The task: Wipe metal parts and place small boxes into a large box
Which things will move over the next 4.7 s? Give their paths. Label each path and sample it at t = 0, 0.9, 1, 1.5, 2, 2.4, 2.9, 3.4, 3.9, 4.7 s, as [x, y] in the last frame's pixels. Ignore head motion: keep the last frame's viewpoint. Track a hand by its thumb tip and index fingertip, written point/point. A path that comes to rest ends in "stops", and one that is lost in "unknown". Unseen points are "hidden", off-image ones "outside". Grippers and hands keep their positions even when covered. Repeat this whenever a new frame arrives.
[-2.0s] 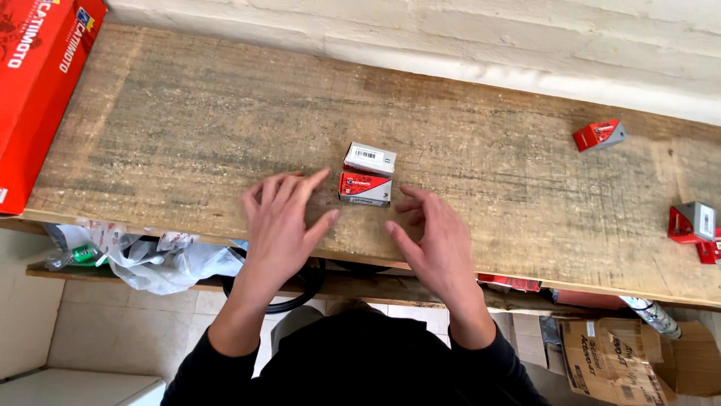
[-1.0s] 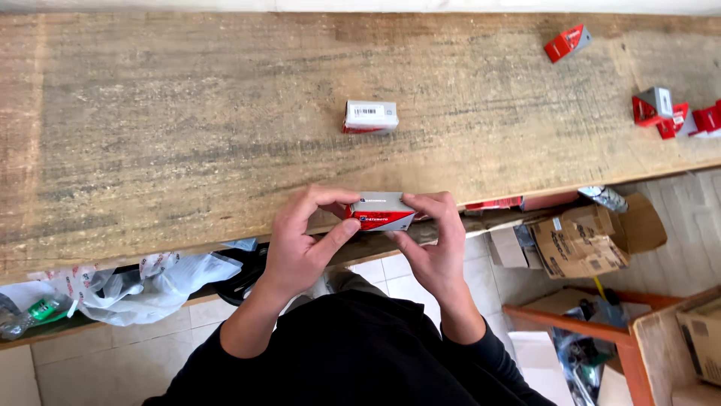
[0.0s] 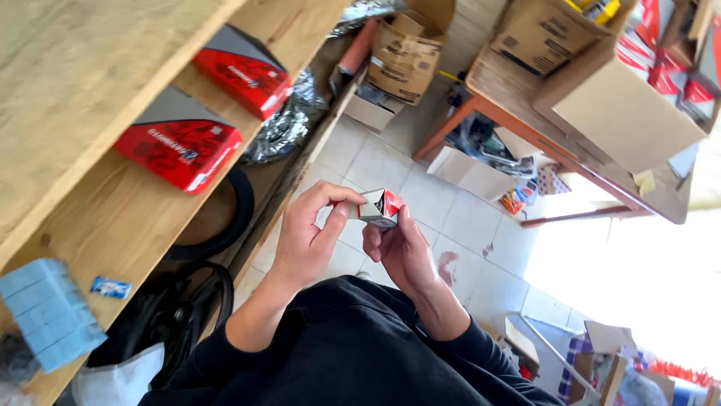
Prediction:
small red and grey parts box: [380, 209] [614, 245] [627, 241] outside outside outside outside [713, 176] [695, 179] [695, 179]
metal camshaft with bearing: hidden [620, 228] [633, 223] hidden hidden hidden hidden outside outside outside
clear plastic bag: hidden hidden hidden hidden hidden hidden hidden [698, 157] [715, 172] [707, 170]
left hand: [346, 202]/[363, 202] [638, 224]/[644, 216] [651, 219]/[657, 213] outside outside outside outside outside/[711, 150] [720, 154]/[717, 170] outside
right hand: [410, 206]/[371, 216] [624, 259]/[610, 240] [641, 254]/[626, 238] outside outside outside outside outside outside outside

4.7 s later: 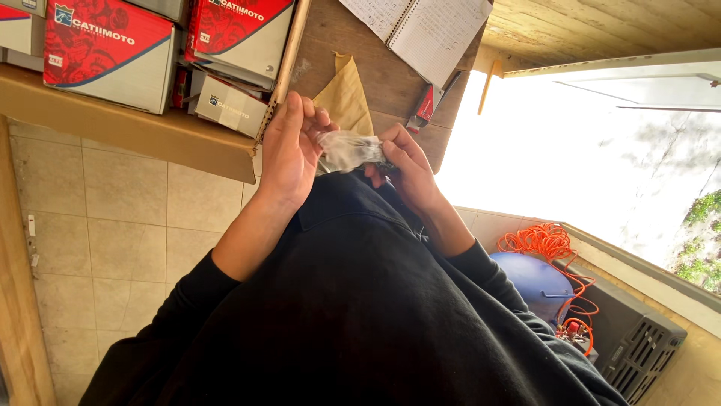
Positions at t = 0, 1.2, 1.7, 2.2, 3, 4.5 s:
metal camshaft with bearing: [370, 151] [386, 121] [365, 114] [351, 124] [303, 137] [336, 121]
clear plastic bag: [348, 151] [366, 121] [380, 115] [398, 109] [366, 112] [366, 112]
left hand: [291, 95]/[310, 112] [373, 130]/[373, 103] [343, 96]/[381, 105] [327, 91]/[369, 106] [311, 136]/[316, 140] [341, 124]/[335, 123]
right hand: [387, 142]/[377, 146] [405, 134]/[413, 131] [413, 130]/[418, 127] [471, 106]/[458, 104] [339, 147]/[345, 121] [324, 96]/[348, 101]

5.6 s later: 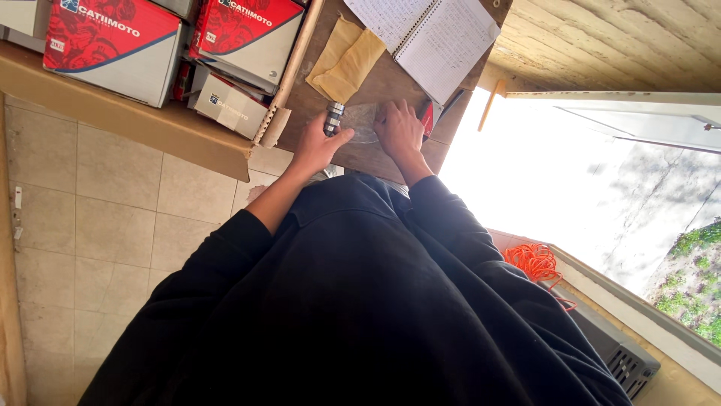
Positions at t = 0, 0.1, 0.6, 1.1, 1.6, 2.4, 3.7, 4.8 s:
metal camshaft with bearing: [333, 120] [336, 116] [363, 137] [356, 137] [352, 128] [354, 137] [376, 144] [359, 142]
clear plastic bag: [360, 122] [362, 120] [387, 109] [375, 101] [373, 91] [380, 121] [386, 140] [366, 133]
left hand: [354, 131]/[337, 132] [357, 128]/[340, 129] [366, 149]/[358, 163] [360, 145]/[354, 158] [358, 153]/[348, 124] [353, 120]/[354, 122] [372, 147]/[365, 139] [365, 153]/[369, 139]
right hand: [378, 125]/[385, 120] [377, 126]/[392, 108] [383, 106]/[398, 101] [362, 127]/[368, 121] [340, 146]/[369, 110] [358, 145]/[362, 129] [362, 148]/[377, 132] [358, 137]/[366, 137]

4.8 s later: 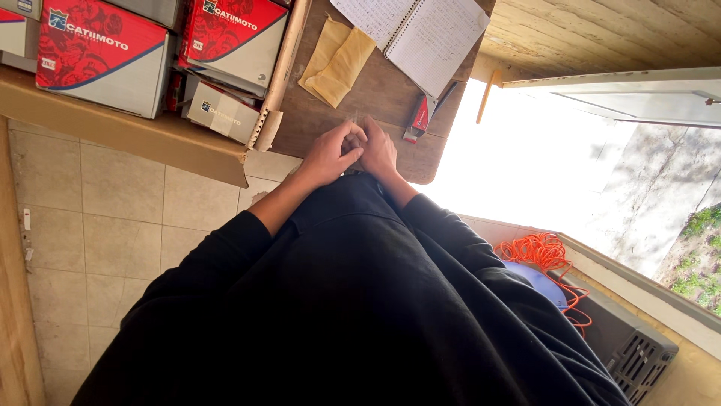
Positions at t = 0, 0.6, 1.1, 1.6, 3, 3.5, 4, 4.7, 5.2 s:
small red and grey parts box: [419, 117] [419, 117] [419, 117] [419, 117] [426, 117] [407, 116] [352, 128] [343, 132] [356, 126]
metal camshaft with bearing: [354, 142] [347, 122] [350, 120] [379, 128] [436, 159] [426, 152] [391, 154] [373, 142] [376, 140]
clear plastic bag: [354, 131] [349, 128] [349, 125] [378, 124] [428, 150] [415, 145] [378, 149] [368, 141] [368, 139]
yellow wiping cloth: [336, 62] [336, 62] [336, 62] [351, 74] [316, 101] stops
left hand: [360, 153]/[363, 138] [342, 135]/[345, 115] [351, 126]/[355, 112] [348, 97]/[341, 90] [411, 140]/[431, 118] [394, 137]/[409, 116] [373, 138]/[352, 115] [366, 127]/[352, 125] [352, 136]/[374, 109]
right hand: [353, 138]/[361, 138] [362, 139]/[362, 133] [341, 117]/[346, 113] [373, 126]/[376, 117] [432, 148]/[426, 145] [420, 140]/[416, 136] [381, 142]/[383, 143] [356, 148]/[368, 125] [361, 148]/[373, 127]

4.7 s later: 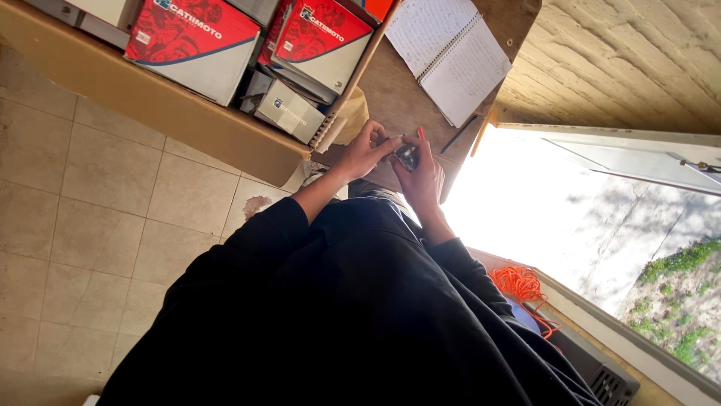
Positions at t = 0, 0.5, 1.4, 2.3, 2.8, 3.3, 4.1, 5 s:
small red and grey parts box: [381, 142] [398, 138] [402, 133] [389, 140] [400, 143] [396, 150] [387, 157] [388, 151]
metal camshaft with bearing: [407, 156] [410, 154] [407, 158] [419, 136] [421, 135] [415, 136] [396, 153] [389, 156]
clear plastic bag: [402, 155] [402, 153] [399, 161] [430, 127] [418, 133] [407, 135] [395, 156] [388, 158]
left hand: [402, 141]/[384, 138] [391, 147]/[412, 125] [396, 126]/[413, 114] [399, 137]/[393, 133] [400, 134]/[393, 136] [399, 135]/[400, 134] [386, 141]/[382, 144] [388, 143]/[389, 138]
right hand: [390, 159]/[404, 139] [393, 160]/[410, 141] [389, 160]/[401, 159] [441, 126]/[423, 117] [418, 131]/[427, 124] [403, 135]/[416, 126] [389, 157]/[400, 144] [383, 162]/[395, 146]

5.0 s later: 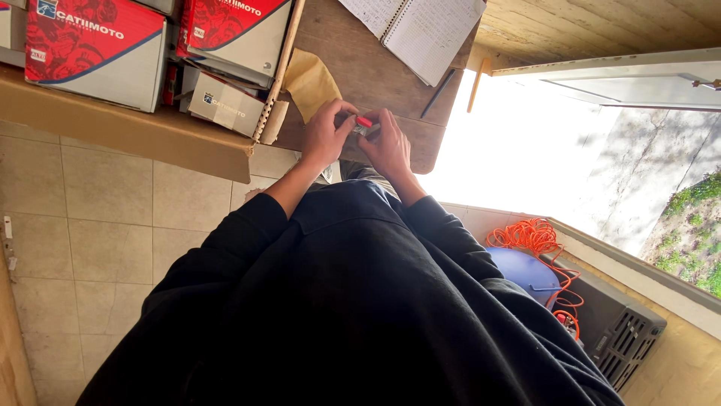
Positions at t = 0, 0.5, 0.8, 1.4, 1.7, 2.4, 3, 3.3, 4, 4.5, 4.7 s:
small red and grey parts box: [358, 126] [358, 127] [359, 122] [357, 123] [355, 119] [356, 126] [373, 125] [371, 129] stops
left hand: [356, 118]/[357, 112] [356, 128]/[360, 117] [354, 121]/[359, 112] [356, 137]/[357, 113] [351, 132]/[369, 98] [350, 135]/[371, 88] [367, 138]/[374, 105] [367, 136]/[361, 120] [363, 141]/[371, 117] [366, 137]/[356, 135] [366, 139]/[362, 134]
right hand: [356, 138]/[366, 120] [365, 133]/[370, 117] [360, 134]/[370, 122] [365, 138]/[366, 123] [371, 132]/[369, 119] [370, 127]/[369, 123] [368, 146]/[380, 124] [371, 131]/[377, 114] [368, 130]/[377, 125] [374, 133]/[374, 122] [375, 130]/[374, 124]

